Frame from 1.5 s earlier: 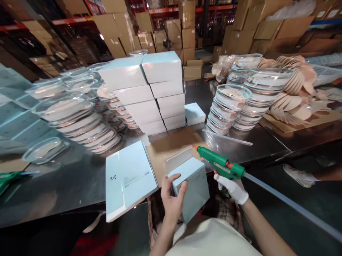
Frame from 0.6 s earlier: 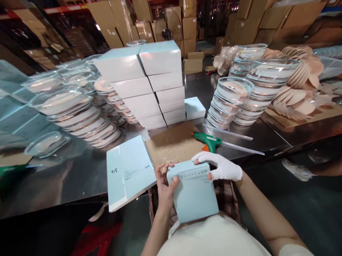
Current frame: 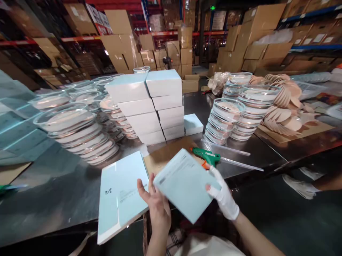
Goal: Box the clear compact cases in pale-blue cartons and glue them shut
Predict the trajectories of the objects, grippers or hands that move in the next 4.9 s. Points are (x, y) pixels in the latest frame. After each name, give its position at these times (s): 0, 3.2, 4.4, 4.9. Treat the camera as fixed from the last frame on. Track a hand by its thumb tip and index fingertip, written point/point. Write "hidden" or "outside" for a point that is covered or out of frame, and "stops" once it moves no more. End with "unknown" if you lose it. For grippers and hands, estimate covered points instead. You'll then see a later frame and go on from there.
green hot glue gun: (207, 156) (207, 156) (221, 187) (210, 190)
pale-blue carton: (187, 185) (191, 121) stops
pale-blue carton: (123, 193) (201, 214) (195, 208) (197, 210)
left hand: (152, 195)/(141, 180) (194, 243)/(186, 216) (189, 194)/(183, 190) (192, 196)/(185, 192)

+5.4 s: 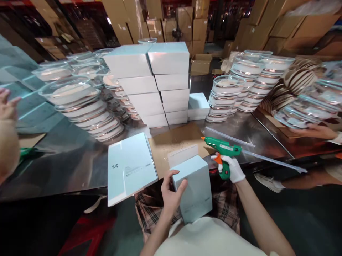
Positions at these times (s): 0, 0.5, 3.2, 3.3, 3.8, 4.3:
pale-blue carton: (193, 188) (198, 192) (167, 178) (166, 177) (198, 157) (193, 165)
clear compact case: hidden hidden (258, 80) (261, 74) (236, 124) (196, 167)
left hand: (184, 180)/(178, 174) (187, 183)/(181, 177) (165, 200)/(153, 175) (167, 195)/(153, 175) (204, 175)/(181, 157) (185, 192)/(180, 173)
right hand: (219, 155)/(213, 158) (201, 161)/(199, 155) (244, 88)/(255, 67) (248, 83)/(264, 58) (243, 133)/(248, 101) (215, 178)/(209, 155)

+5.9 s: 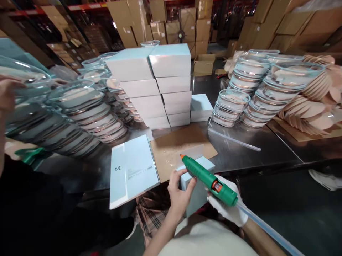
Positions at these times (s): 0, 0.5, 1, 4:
green hot glue gun: (209, 181) (220, 169) (221, 148) (216, 150)
pale-blue carton: (197, 191) (196, 187) (191, 187) (202, 100)
left hand: (193, 177)/(188, 172) (190, 179)/(186, 173) (180, 178)/(177, 173) (129, 161)/(111, 161)
right hand: (206, 194)/(208, 188) (215, 182)/(216, 184) (220, 155)/(216, 159) (212, 93)/(212, 100)

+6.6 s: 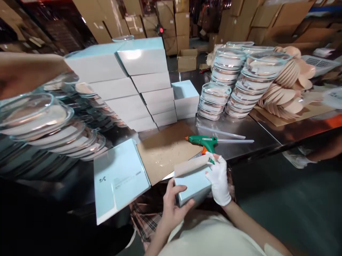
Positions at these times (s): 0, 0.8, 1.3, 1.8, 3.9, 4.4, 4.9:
green hot glue gun: (204, 143) (222, 135) (198, 180) hidden (204, 144) stops
pale-blue carton: (193, 182) (185, 185) (186, 190) (186, 185) (190, 182) (175, 178) (162, 174)
clear compact case: (216, 90) (216, 90) (216, 90) (216, 90) (216, 90) (220, 94) (223, 96)
left hand: (188, 199)/(181, 190) (176, 178)/(170, 173) (183, 178)/(178, 173) (180, 180)/(173, 175) (179, 195)/(169, 175) unknown
right hand: (206, 168)/(211, 154) (214, 153)/(216, 153) (194, 186)/(200, 188) unknown

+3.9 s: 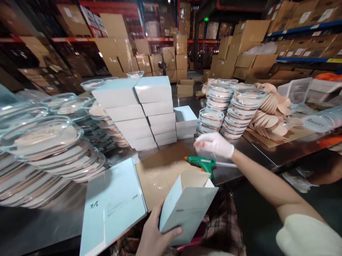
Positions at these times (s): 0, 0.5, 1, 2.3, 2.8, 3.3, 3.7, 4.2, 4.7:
green hot glue gun: (203, 164) (203, 164) (203, 164) (203, 164) (203, 164) (203, 164) (201, 163) (203, 159) (200, 191)
pale-blue carton: (188, 205) (173, 200) (159, 196) (187, 191) (183, 194) (179, 197) (176, 194) (180, 208) (183, 206)
clear compact case: (211, 115) (214, 118) (216, 120) (186, 190) hidden hidden hidden hidden hidden

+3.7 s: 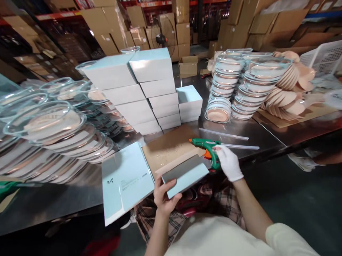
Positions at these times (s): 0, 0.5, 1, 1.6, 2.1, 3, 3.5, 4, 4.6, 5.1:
green hot glue gun: (207, 146) (209, 143) (207, 172) (211, 164) (208, 144) (205, 146) stops
pale-blue carton: (183, 175) (187, 187) (190, 185) (190, 184) (186, 185) (194, 194) (191, 126) (190, 86) stops
pale-blue carton: (126, 181) (126, 181) (126, 181) (126, 181) (126, 181) (126, 181) (126, 181) (128, 176) (176, 195) (178, 199)
left hand: (177, 195)/(171, 185) (174, 179)/(172, 176) (183, 174)/(181, 170) (183, 177)/(180, 174) (173, 177)/(171, 174) (176, 176)/(180, 178) (150, 178)/(130, 172) (115, 178)/(102, 189) (162, 198)/(161, 187) (176, 203)/(170, 191)
right hand: (214, 149)/(210, 151) (214, 150)/(217, 153) (204, 184)/(205, 181) (208, 177)/(209, 176) (208, 147)/(211, 153) (197, 176)/(192, 171) unknown

